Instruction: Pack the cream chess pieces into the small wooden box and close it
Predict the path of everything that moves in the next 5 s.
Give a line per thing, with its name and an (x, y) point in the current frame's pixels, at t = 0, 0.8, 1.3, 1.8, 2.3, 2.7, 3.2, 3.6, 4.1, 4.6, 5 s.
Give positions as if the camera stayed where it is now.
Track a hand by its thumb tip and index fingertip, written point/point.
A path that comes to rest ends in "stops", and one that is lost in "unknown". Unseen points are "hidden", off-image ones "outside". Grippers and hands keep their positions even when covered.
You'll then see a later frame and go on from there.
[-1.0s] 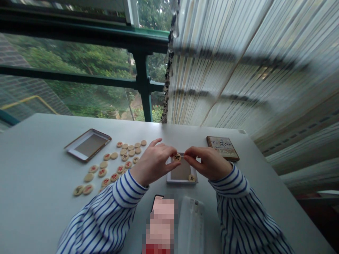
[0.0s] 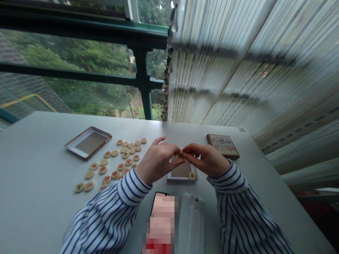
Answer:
round cream chess piece with black character: (181, 155) (182, 155) (181, 154) (181, 154) (181, 154) (184, 157) (185, 164) (185, 170) (184, 173) stops
left hand: (183, 160)/(180, 154) (181, 153)/(183, 154) (180, 151)/(181, 153) (180, 151)/(181, 152) (180, 152)/(181, 154) (172, 153)/(173, 153) (168, 157)/(168, 152) (168, 161)/(169, 154) stops
right hand: (186, 157)/(181, 154) (186, 156)/(182, 154) (185, 159)/(180, 153) (184, 158)/(180, 151) (184, 160)/(181, 154) (188, 161)/(186, 157) (187, 166)/(186, 164) (188, 172)/(186, 170) (186, 173)/(187, 174) stops

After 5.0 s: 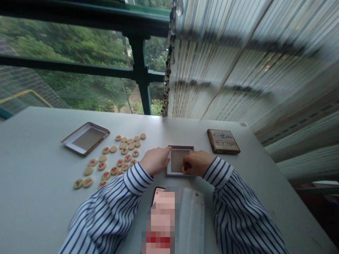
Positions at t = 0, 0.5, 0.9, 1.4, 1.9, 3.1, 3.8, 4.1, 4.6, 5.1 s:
right hand: (186, 170)/(187, 169) (187, 166)/(184, 167) (188, 167)/(184, 169) (188, 168)/(184, 169) (188, 167)/(184, 169) (188, 170)/(184, 170) (190, 167)/(186, 167) (192, 166)/(189, 168) stops

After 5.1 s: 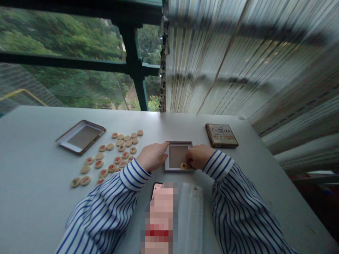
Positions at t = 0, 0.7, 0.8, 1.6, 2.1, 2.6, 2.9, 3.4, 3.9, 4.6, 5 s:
left hand: (166, 154)/(170, 145) (166, 154)/(170, 145) (166, 154)/(169, 145) (166, 154)/(169, 145) (167, 153)/(169, 143) (158, 141)/(159, 133) (153, 138)/(154, 130) (114, 137)/(116, 137) (116, 145)/(119, 145) (133, 151)/(133, 147) (132, 150)/(133, 148)
right hand: (192, 163)/(188, 165) (192, 163)/(188, 164) (192, 162)/(189, 164) (195, 155)/(192, 157) (194, 152)/(191, 153) (196, 149)/(193, 149) (195, 147)/(191, 144) (191, 138)/(186, 134) (176, 144)/(172, 141) (156, 150)/(154, 147) (158, 152)/(155, 149)

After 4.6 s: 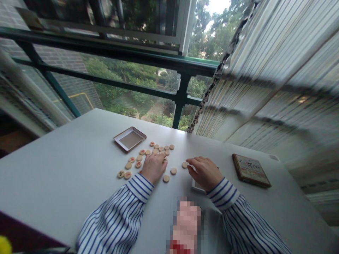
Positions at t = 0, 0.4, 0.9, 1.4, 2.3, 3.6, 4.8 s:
round cream chess piece with black character: (165, 159) (165, 159) (168, 155) (186, 161) (200, 171) (200, 174) (202, 176)
left hand: (167, 161)/(166, 158) (166, 160)/(166, 159) (170, 159)/(170, 155) (188, 163)/(188, 155) (202, 174)/(201, 166) (199, 175)/(199, 171) (198, 174)/(198, 173)
right hand: (189, 166)/(186, 163) (190, 168)/(187, 165) (200, 168)/(197, 164) (210, 170)/(205, 166) (213, 173)/(208, 169) (206, 177)/(201, 174) (202, 180)/(199, 174)

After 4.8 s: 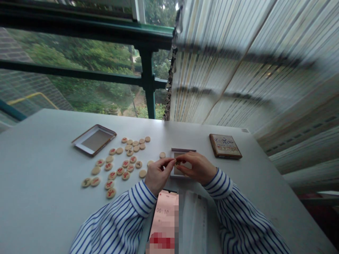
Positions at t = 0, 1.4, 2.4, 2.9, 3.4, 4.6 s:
round cream chess piece with black character: (178, 163) (181, 170) (180, 170) (180, 170) (180, 171) (181, 173)
right hand: (177, 167)/(175, 162) (182, 170)/(182, 169) (182, 171)/(182, 169) (181, 171)/(182, 170) (181, 172)/(182, 171) (186, 170)/(181, 170)

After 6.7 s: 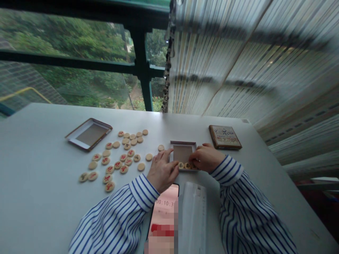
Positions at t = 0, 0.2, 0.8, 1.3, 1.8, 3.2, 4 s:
left hand: (178, 166)/(181, 163) (178, 166)/(181, 163) (178, 166)/(181, 163) (171, 157)/(173, 153) (130, 150)/(130, 142) (142, 169)/(143, 166) (137, 166)/(138, 160)
right hand: (194, 162)/(189, 163) (194, 162)/(190, 163) (194, 162)/(190, 164) (196, 149)/(191, 148) (195, 147)/(190, 146) (157, 158)/(155, 159) (156, 157)/(153, 157)

